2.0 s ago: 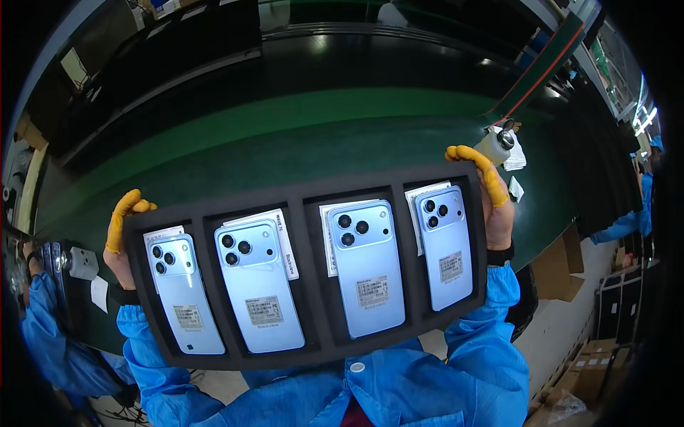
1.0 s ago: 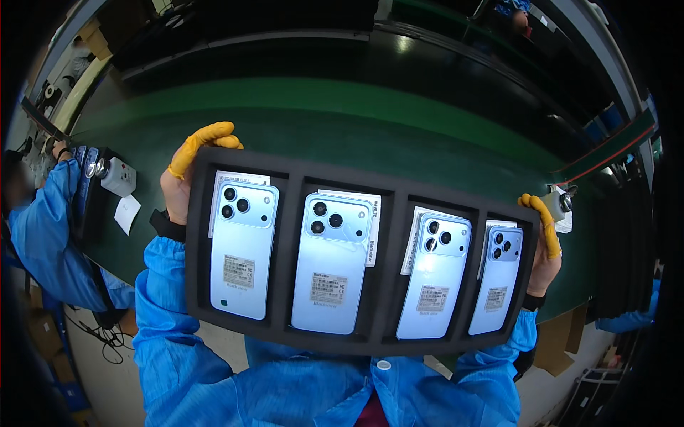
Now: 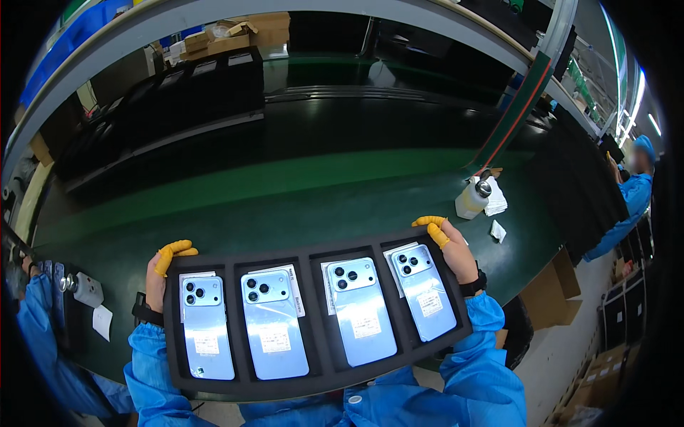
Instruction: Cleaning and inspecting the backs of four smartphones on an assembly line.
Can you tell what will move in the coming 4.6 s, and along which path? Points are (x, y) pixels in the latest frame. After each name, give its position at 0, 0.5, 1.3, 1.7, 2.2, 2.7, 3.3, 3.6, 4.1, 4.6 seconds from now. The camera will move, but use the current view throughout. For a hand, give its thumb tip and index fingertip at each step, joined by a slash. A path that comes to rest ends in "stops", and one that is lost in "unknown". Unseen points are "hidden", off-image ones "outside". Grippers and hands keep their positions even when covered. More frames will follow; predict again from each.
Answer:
left hand: (165, 249)/(185, 244) (189, 290)/(193, 263) (379, 378)/(363, 344) (418, 333)/(443, 279) (511, 281)/(502, 249) (386, 272)/(389, 242) (174, 263)/(181, 249) (171, 262)/(179, 251) (166, 260)/(168, 246) (209, 297)/(198, 275)
right hand: (428, 228)/(418, 223) (431, 230)/(420, 226) (442, 222)/(428, 222) (427, 225)/(415, 222) (434, 226)/(422, 224) (437, 228)/(424, 225) (431, 227)/(420, 223) (428, 228)/(416, 224) (433, 224)/(429, 213) (403, 265)/(410, 249)

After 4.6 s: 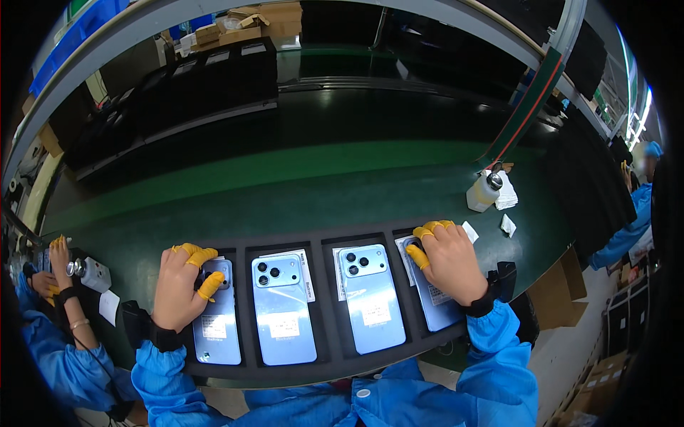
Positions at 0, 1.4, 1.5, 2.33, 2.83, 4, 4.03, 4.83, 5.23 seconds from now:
light blue smartphone: (215, 312) (205, 269) stops
light blue smartphone: (283, 310) (282, 310) (282, 310) (278, 269) stops
light blue smartphone: (371, 299) (372, 297) (372, 297) (354, 256) (356, 254) stops
light blue smartphone: (436, 284) (426, 241) stops
clear protective films: hidden hidden hidden hidden hidden (423, 243) (422, 243) (416, 183) (358, 234)
left hand: (219, 280)/(208, 258) (303, 263)/(288, 244) (306, 270)/(284, 248) (285, 223)/(276, 213) (292, 222)/(278, 212) (291, 220)/(278, 204) (293, 220)/(282, 201) (408, 361)/(430, 314) (334, 393)/(359, 371)
right hand: (414, 252)/(421, 237) (339, 278)/(349, 237) (340, 284)/(352, 237) (333, 228)/(346, 200) (333, 229)/(347, 199) (427, 296)/(422, 281) (427, 295)/(422, 281) (394, 256)/(390, 232) (361, 308)/(361, 285)

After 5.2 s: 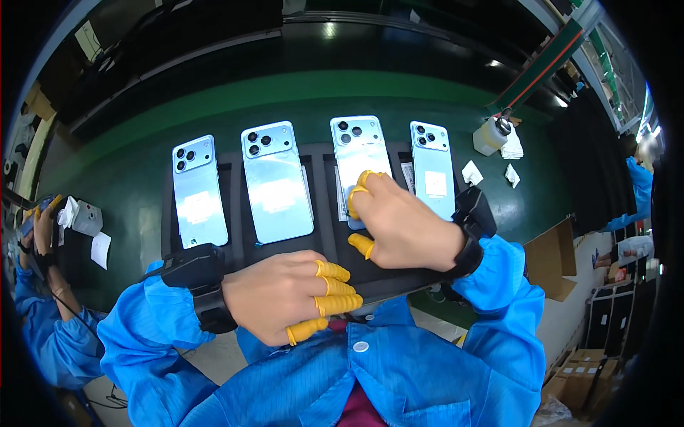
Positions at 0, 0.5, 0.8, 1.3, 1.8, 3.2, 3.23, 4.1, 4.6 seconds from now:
clear protective films: (361, 155) (359, 148) (360, 148) (415, 96) (285, 151) (289, 146) (291, 156) (171, 163) (172, 161)
left hand: (328, 328)/(356, 304) (345, 302)/(365, 273) (345, 291)/(365, 266) (358, 284)/(374, 233) (296, 360)/(315, 332) (307, 305)/(293, 246) (309, 305)/(294, 244) (287, 350)/(291, 322) (267, 334)/(264, 309)
right hand: (360, 235)/(361, 210) (364, 236)/(363, 216) (367, 213)/(367, 203) (461, 93)/(455, 76) (279, 249)/(279, 223) (300, 182)/(297, 179) (320, 152)/(313, 150) (204, 248)/(199, 215) (204, 228)/(207, 219)

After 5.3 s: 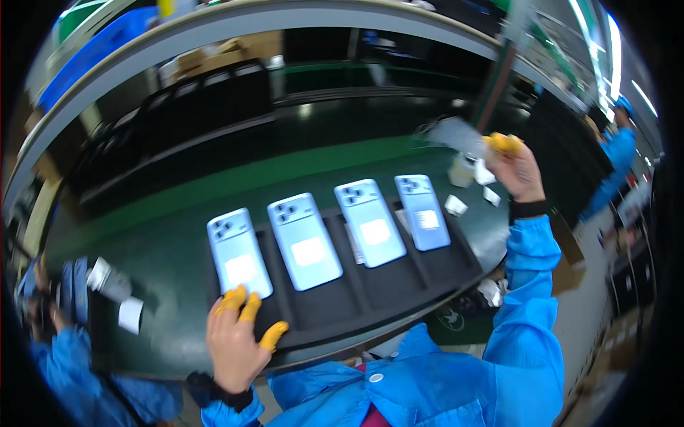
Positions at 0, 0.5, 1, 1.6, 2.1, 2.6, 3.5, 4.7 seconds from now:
black foam tray: (345, 273) (345, 273) (345, 273) (345, 273) (345, 273) (345, 273) (345, 273) (341, 287)
small white wipe: (455, 205) (455, 205) (455, 205) (455, 205) (455, 205) (455, 205) (480, 207) (426, 181)
left hand: (281, 329)/(254, 300) (261, 314)/(245, 297) (247, 316)/(235, 299) (237, 312)/(228, 296) (244, 308)/(235, 291) (257, 315)/(247, 296) (250, 318)/(240, 301) (201, 278)/(194, 259)
right hand: (509, 140)/(497, 141) (557, 263)/(562, 256) (475, 292)/(472, 286) (463, 377)/(445, 365) (386, 350)/(381, 340) (468, 206)/(463, 191) (495, 199)/(482, 196) (430, 180)/(424, 181)

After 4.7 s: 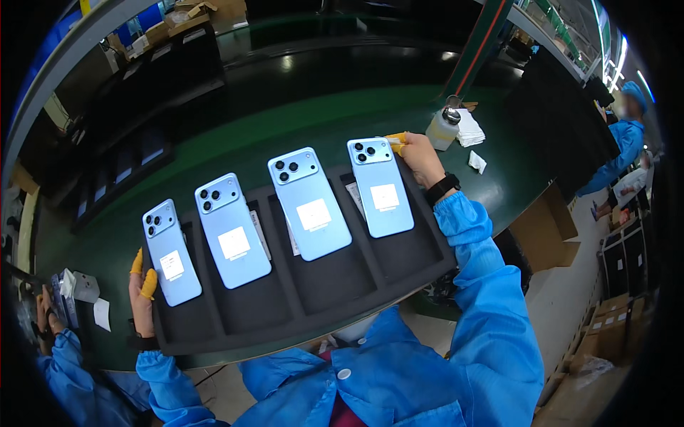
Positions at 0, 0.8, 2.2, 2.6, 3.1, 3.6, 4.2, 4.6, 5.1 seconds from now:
black foam tray: (294, 267) (301, 291) (282, 303) (285, 309) stops
light blue smartphone: (170, 254) (163, 294) (183, 297) (135, 291) stops
light blue smartphone: (232, 232) (229, 272) (252, 269) (193, 282) stops
light blue smartphone: (309, 204) (318, 241) (334, 239) (276, 260) stops
light blue smartphone: (379, 187) (393, 209) (391, 217) (380, 228) stops
small white wipe: (393, 141) (406, 163) (419, 159) (438, 151) (376, 175) (411, 197) (359, 193) (361, 210) (339, 194)
left hand: (149, 271)/(145, 250) (114, 257)/(134, 242) (126, 251)/(149, 244) (110, 254)/(121, 238) (263, 271)/(285, 222) (367, 324)/(388, 272) (360, 335)/(382, 280) (355, 337)/(378, 285) (354, 338)/(375, 287)
right hand: (396, 141)/(390, 141) (413, 172)/(411, 159) (426, 166)/(424, 152) (446, 159)/(444, 146) (394, 180)/(386, 171) (422, 206)/(412, 196) (385, 210)/(374, 195) (390, 231)/(376, 216) (375, 216)/(366, 204)

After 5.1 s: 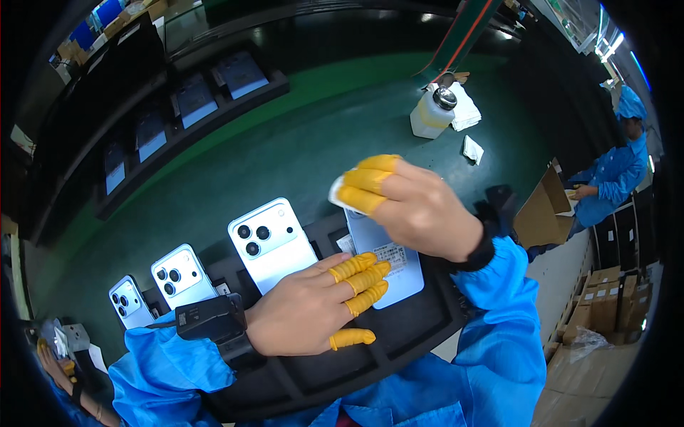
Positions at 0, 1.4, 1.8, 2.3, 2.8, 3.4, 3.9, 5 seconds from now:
small white wipe: (342, 193) (365, 202) (364, 172) (365, 213) (359, 208) (286, 253) (243, 252) (291, 299)
left hand: (369, 339)/(385, 285) (362, 334)/(378, 287) (354, 338)/(371, 293) unknown
right hand: (381, 213)/(371, 201) (392, 213)/(390, 206) (388, 181)/(380, 175) (402, 227)/(390, 223) (392, 215)/(386, 216) (312, 268)/(295, 261) (281, 263)/(261, 258) (324, 308)/(312, 306)

